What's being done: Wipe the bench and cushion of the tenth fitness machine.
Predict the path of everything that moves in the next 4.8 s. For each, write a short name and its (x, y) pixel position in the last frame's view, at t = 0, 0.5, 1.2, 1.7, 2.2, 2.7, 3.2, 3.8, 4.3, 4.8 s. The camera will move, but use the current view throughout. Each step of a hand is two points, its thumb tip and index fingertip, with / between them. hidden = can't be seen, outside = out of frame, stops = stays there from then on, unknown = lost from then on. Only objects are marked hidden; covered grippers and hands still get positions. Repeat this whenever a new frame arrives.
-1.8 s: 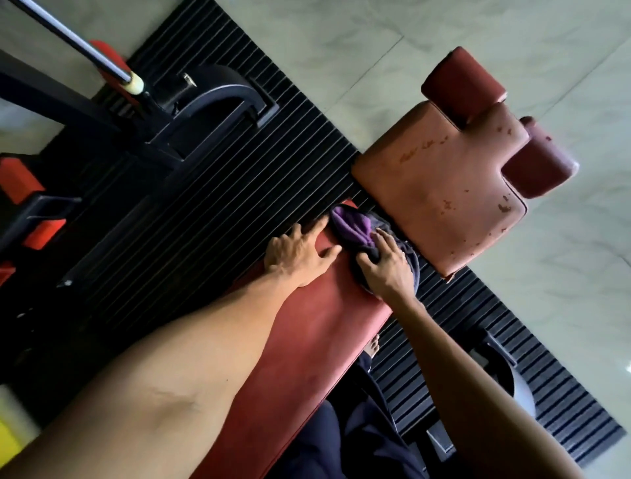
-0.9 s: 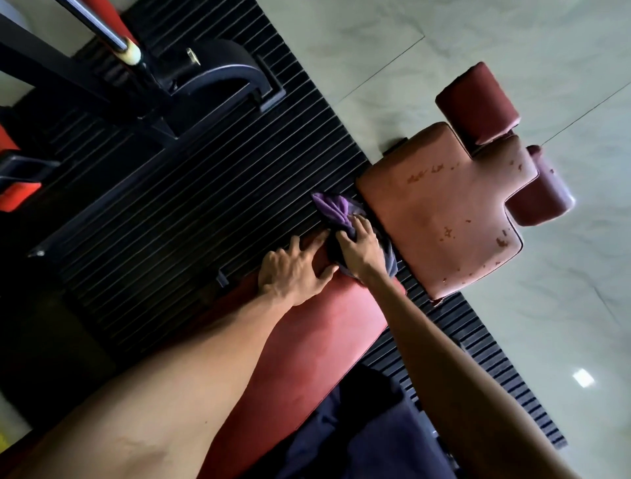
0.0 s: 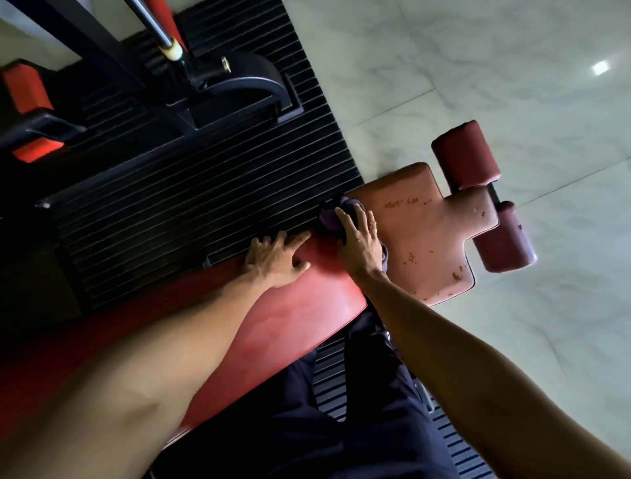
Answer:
dark grey and purple cloth: (349, 225) (371, 209) (372, 192) (380, 189) (380, 194) (415, 190) (433, 192) (432, 191) (435, 221) (447, 218)
left hand: (311, 261)/(307, 228) (340, 233)/(329, 220) (338, 231)/(326, 215) (338, 231)/(326, 214) (339, 229)/(328, 214) (367, 210)/(365, 185) (392, 191)/(392, 172) (392, 191)/(392, 172) (389, 190)/(391, 173) (398, 207)/(411, 189)
right hand: (347, 240)/(341, 209) (341, 229)/(338, 212) (347, 197)/(354, 185) (346, 194)/(355, 190) (359, 208)/(359, 194) (401, 194)/(407, 180) (419, 194)/(431, 183) (420, 187)/(434, 180) (422, 229)/(431, 212) (437, 220)/(450, 204)

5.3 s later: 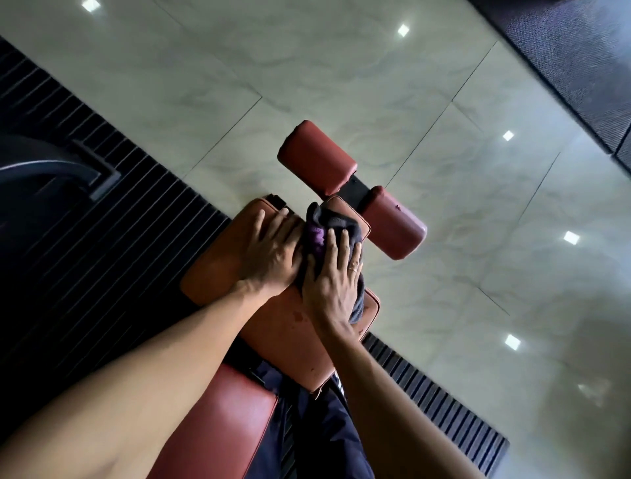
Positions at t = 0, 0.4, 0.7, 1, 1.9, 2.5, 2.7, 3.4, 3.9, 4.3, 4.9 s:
dark grey and purple cloth: (332, 248) (342, 219) (342, 207) (358, 217) (329, 279) (313, 306) (327, 287) (294, 312) (314, 311) (297, 353) (307, 348)
left hand: (299, 244)/(298, 223) (303, 244)/(300, 217) (303, 243)/(300, 216) (302, 243)/(301, 216) (296, 247)/(298, 222) (273, 276)/(280, 247) (270, 281)/(277, 252) (254, 302)/(261, 271) stops
right hand: (313, 258)/(333, 232) (328, 210)/(341, 194) (339, 214)/(350, 201) (351, 221)/(367, 210) (297, 299)/(321, 269) (284, 324)/(299, 297) (311, 297)/(330, 271) (264, 326)/(296, 297) (278, 330)/(312, 301) (291, 373)/(302, 336) (289, 365)/(314, 332)

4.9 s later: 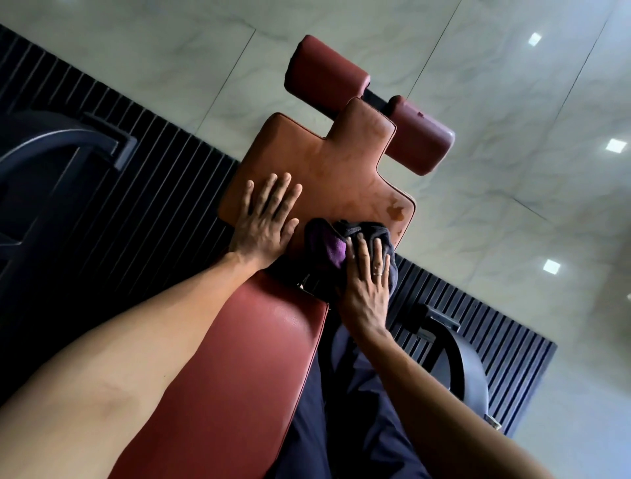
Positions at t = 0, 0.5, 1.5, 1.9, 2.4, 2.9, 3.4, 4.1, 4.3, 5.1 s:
dark grey and purple cloth: (349, 255) (341, 260) (369, 230) (383, 242) (385, 196) (390, 190) (405, 221) (405, 210) (408, 206) (408, 178)
left hand: (294, 218)/(292, 185) (293, 217)/(297, 182) (339, 203)/(351, 173) (344, 204)/(352, 173) (345, 208)/(350, 177) (365, 183)/(359, 159) (356, 182)/(368, 145) stops
right hand: (334, 272)/(353, 239) (325, 283)/(342, 245) (350, 251)/(378, 224) (356, 258)/(394, 238) (376, 198)/(395, 186) (373, 177)/(396, 195) (405, 195)/(402, 214) (414, 186)/(409, 189) (407, 192)/(408, 195) (403, 172)/(406, 130)

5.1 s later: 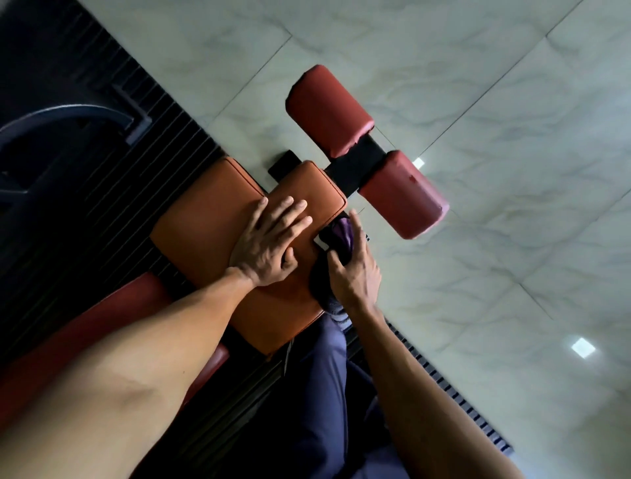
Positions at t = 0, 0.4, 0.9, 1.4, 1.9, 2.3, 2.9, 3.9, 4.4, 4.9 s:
dark grey and purple cloth: (335, 262) (382, 239) (425, 206) (420, 179) (404, 169) (435, 194) (427, 190) (421, 186) (433, 201) (423, 183)
left hand: (289, 247)/(306, 212) (317, 250)/(313, 218) (392, 235)/(386, 218) (397, 203)/(388, 201) (377, 193)/(380, 200) (372, 199)/(376, 207) (377, 195)/(375, 205) (372, 201)/(376, 206) (371, 200)/(377, 203) (366, 203)/(373, 204)
right hand: (333, 253)/(351, 210) (366, 221)/(371, 192) (410, 187)/(418, 165) (413, 185)/(414, 161) (396, 165)/(399, 153) (432, 182)/(434, 184) (424, 175)/(426, 172) (416, 165)/(413, 163) (424, 181)/(432, 180) (416, 154)/(413, 173)

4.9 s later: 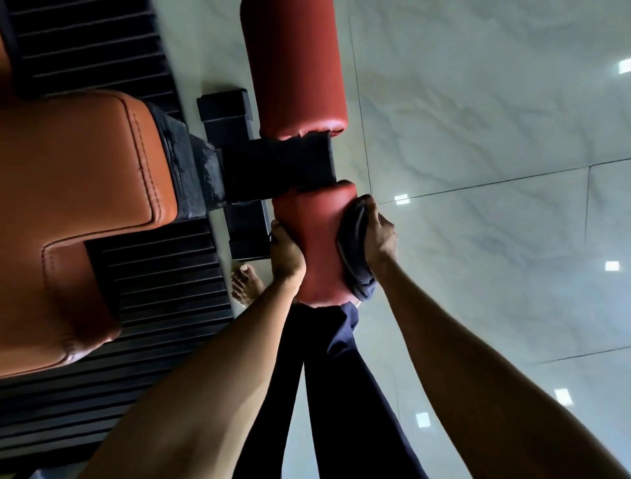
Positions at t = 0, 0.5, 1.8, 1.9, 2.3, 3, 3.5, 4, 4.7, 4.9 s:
dark grey and purple cloth: (356, 245) (355, 231) (350, 231) (357, 264) (343, 234) (350, 245) (345, 268) (337, 184) (334, 62) (339, 44)
left hand: (274, 223)/(288, 227) (273, 228)/(288, 237) (273, 219)/(293, 226) (270, 217)/(298, 222) (277, 223)/(288, 231) (274, 222)/(296, 230) (281, 219)/(304, 235) (286, 161)/(282, 164) (257, 51)/(242, 84) (257, 48)/(245, 80)
right hand: (370, 205)/(356, 224) (366, 179)/(354, 201) (363, 199)/(361, 193) (370, 225)/(366, 220) (354, 189)/(353, 185) (362, 209)/(358, 205) (331, 278)/(359, 233) (315, 177)/(354, 146) (335, 63)/(354, 30) (345, 22)/(368, 12)

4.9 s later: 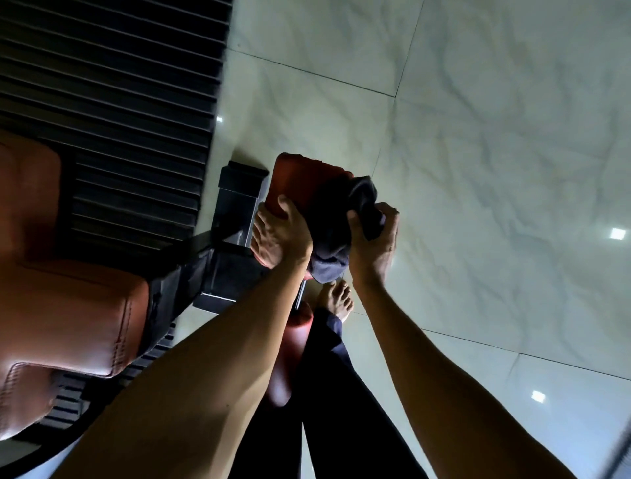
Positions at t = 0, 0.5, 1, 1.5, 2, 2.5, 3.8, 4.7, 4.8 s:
dark grey and purple cloth: (340, 225) (338, 217) (335, 209) (316, 234) (306, 242) (319, 236) hidden hidden hidden

